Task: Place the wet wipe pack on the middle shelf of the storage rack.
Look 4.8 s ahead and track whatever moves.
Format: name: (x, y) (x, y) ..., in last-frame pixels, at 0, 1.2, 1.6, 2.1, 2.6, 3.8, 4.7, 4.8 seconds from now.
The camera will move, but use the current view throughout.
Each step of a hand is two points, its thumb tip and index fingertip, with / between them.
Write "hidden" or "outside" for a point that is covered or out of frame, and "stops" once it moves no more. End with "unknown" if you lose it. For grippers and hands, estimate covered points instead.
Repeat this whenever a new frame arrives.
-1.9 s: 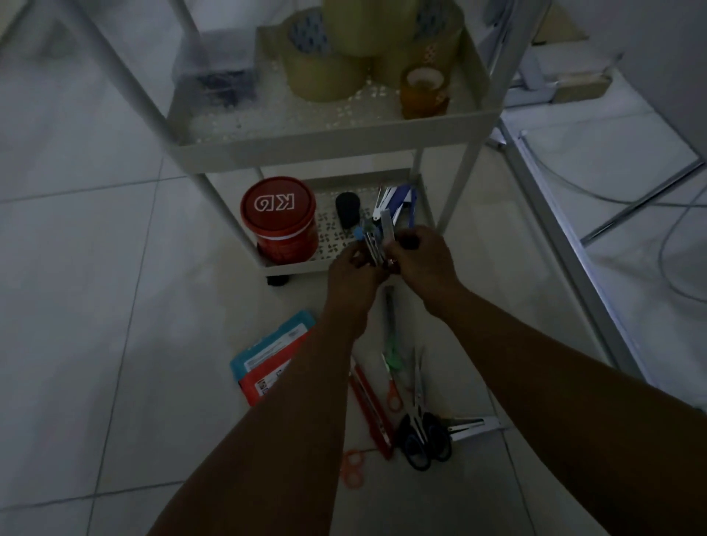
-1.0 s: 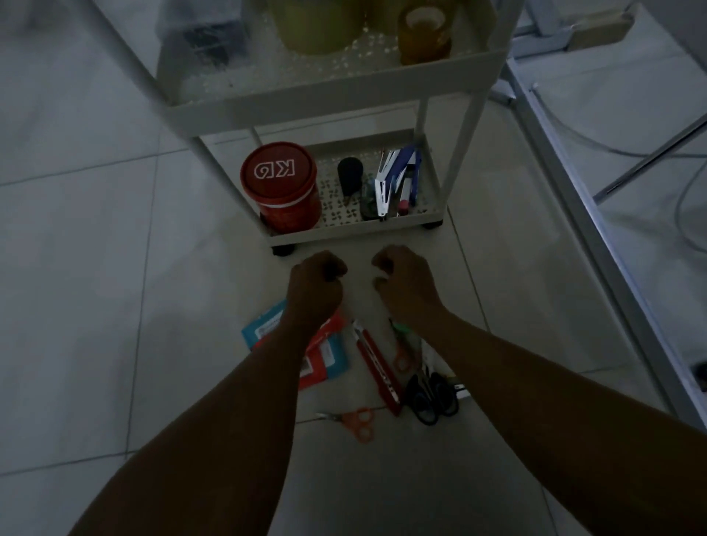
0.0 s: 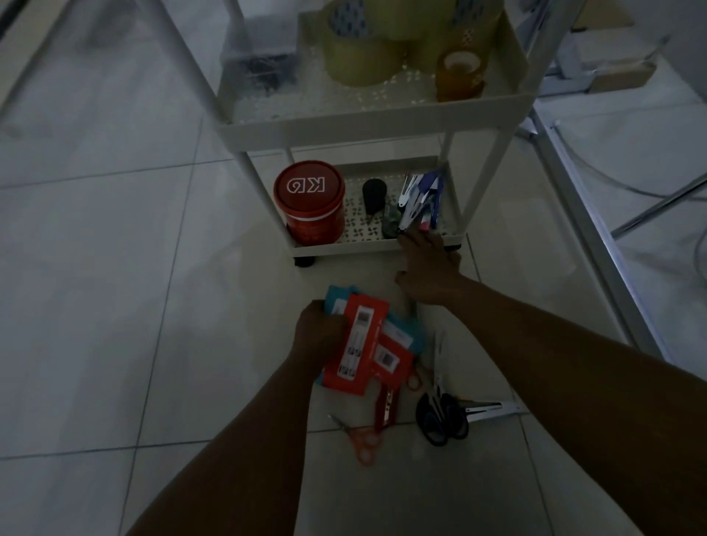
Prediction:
red and blue wet wipe packs: (366, 343) (381, 317) (384, 308) (383, 277) hidden outside outside outside
left hand: (349, 316)/(345, 313) (370, 308)/(383, 303) (381, 306)/(372, 296) (353, 283)/(345, 259) unknown
right hand: (397, 269)/(400, 231) (385, 328)/(388, 320) (406, 314)/(402, 307) (429, 292)/(419, 275) unknown

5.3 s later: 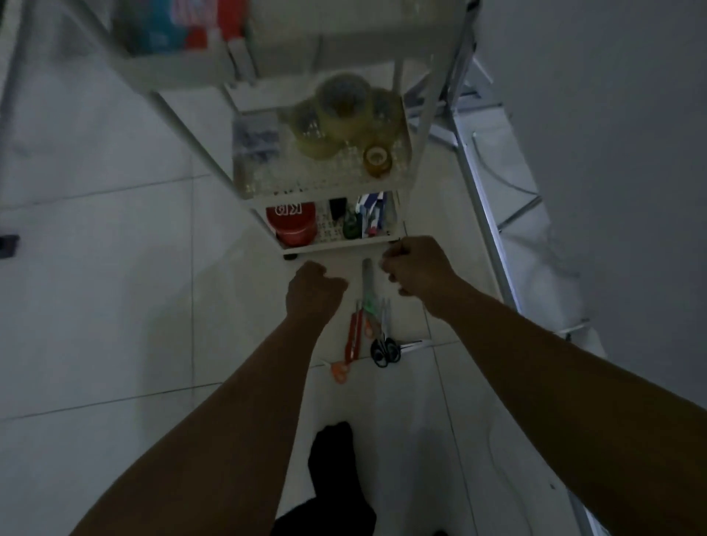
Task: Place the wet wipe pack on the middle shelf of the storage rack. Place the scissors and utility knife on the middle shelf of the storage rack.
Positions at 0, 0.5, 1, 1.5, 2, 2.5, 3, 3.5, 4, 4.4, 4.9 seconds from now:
red utility knife: (353, 334) (353, 334) (349, 319) (336, 310) (345, 317) (337, 328) (336, 341) (346, 335) (351, 327) (354, 323) hidden
gray and green utility knife: (369, 287) (369, 287) (367, 283) (337, 312) (339, 310) (330, 320) (326, 337) (341, 328) (347, 319) (348, 314) (339, 318)
bunch of black-handled scissors: (384, 345) (384, 345) (384, 345) (384, 345) (381, 347) (378, 348) (379, 345) (382, 346) (378, 335) (372, 332) (369, 325)
left hand: (346, 277)/(323, 267) (361, 344)/(344, 337) (357, 334)/(349, 335) (341, 315)/(344, 321) (355, 322)/(342, 330) (338, 336)/(331, 339) (341, 349)/(324, 359) (338, 350)/(331, 345) (344, 340)/(338, 333) (357, 332)/(347, 332) (337, 337)/(331, 335)
right hand: (383, 259)/(389, 266) (388, 325)/(389, 325) (359, 303)/(377, 296) (347, 322)/(352, 324) (356, 330)/(357, 324) (370, 324)/(390, 315) (378, 320)/(380, 323) (403, 330)/(409, 324) (383, 333)/(378, 323) (376, 330)/(376, 323) (370, 326)/(374, 325)

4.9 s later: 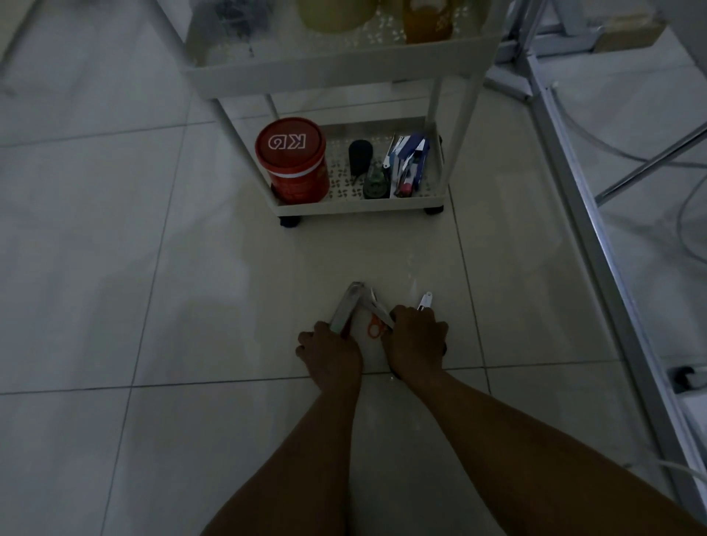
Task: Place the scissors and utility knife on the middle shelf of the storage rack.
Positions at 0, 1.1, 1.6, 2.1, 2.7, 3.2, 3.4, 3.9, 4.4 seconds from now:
red utility knife: hidden (353, 324) (350, 302) (341, 200) hidden hidden hidden hidden hidden
gray and green utility knife: (346, 309) (363, 318) (340, 293) (330, 175) hidden hidden hidden outside outside
bunch of black-handled scissors: (389, 325) (401, 351) (396, 339) (379, 248) hidden hidden hidden outside outside
small orange scissors: (377, 324) (378, 325) (377, 319) (359, 201) hidden hidden hidden hidden outside
left hand: (339, 337)/(332, 334) (369, 349)/(346, 343) (370, 334)/(364, 324) (363, 211)/(357, 204) unknown
right hand: (390, 326)/(397, 326) (392, 322)/(395, 324) (397, 322)/(402, 319) (364, 211)/(351, 225) unknown

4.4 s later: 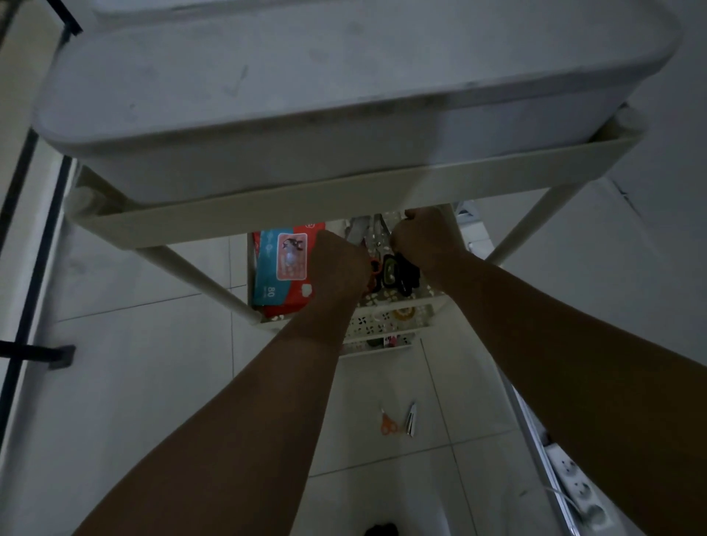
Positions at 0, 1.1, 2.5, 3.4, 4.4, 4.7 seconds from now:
gray and green utility knife: (357, 232) (352, 249) stops
silver and yellow stapler: (411, 419) (411, 419) (409, 415) (400, 380) (376, 331) (374, 325)
left hand: (353, 249)/(348, 248) (411, 364)/(412, 351) (385, 414)/(379, 409) (391, 375)/(389, 366) (374, 345)/(372, 335) (372, 381)/(373, 370)
right hand: (400, 237)/(393, 225) (442, 350)/(436, 344) (403, 411)/(416, 401) (398, 376)/(404, 368) (382, 344)/(382, 334) (386, 380)/(381, 372)

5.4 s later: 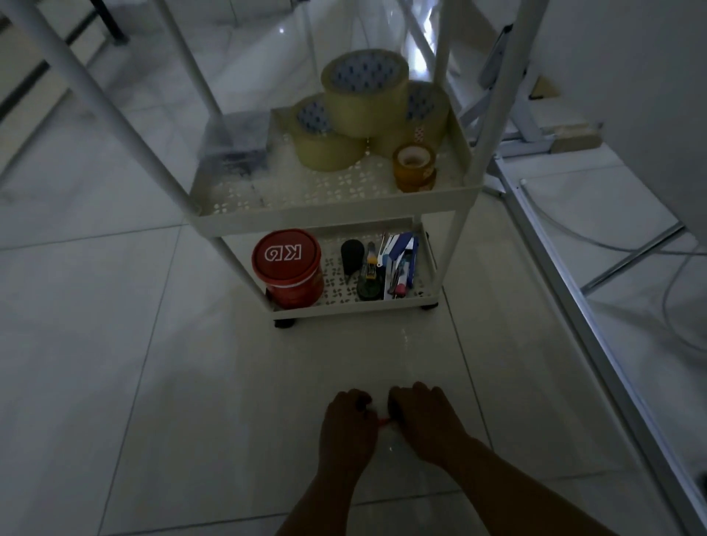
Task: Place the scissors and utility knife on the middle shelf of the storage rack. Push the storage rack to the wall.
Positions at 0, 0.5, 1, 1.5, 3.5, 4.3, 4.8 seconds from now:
small orange scissors: (383, 421) (381, 350) outside hidden hidden hidden hidden
white tiered storage rack: (337, 193) (337, 193) (337, 193) (337, 193) (337, 193) (327, 182) (325, 162)
left hand: (370, 406)/(368, 393) (359, 321)/(371, 304) outside unknown
right hand: (400, 414)/(394, 410) (394, 357)/(390, 352) outside unknown

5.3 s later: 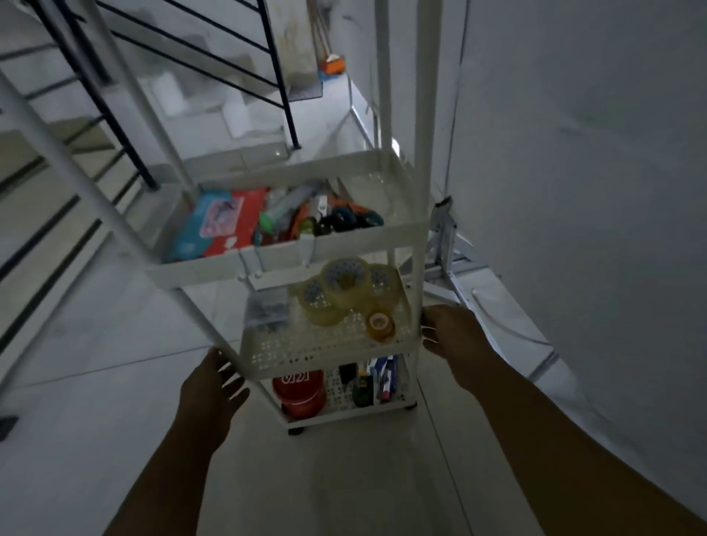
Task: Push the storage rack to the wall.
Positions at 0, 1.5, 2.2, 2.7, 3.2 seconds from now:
white tiered storage rack: (309, 265) (287, 247) (327, 257) (388, 286) (464, 395)
left hand: (223, 347)/(237, 346) outside outside outside outside
right hand: (422, 313)/(412, 316) outside outside unknown

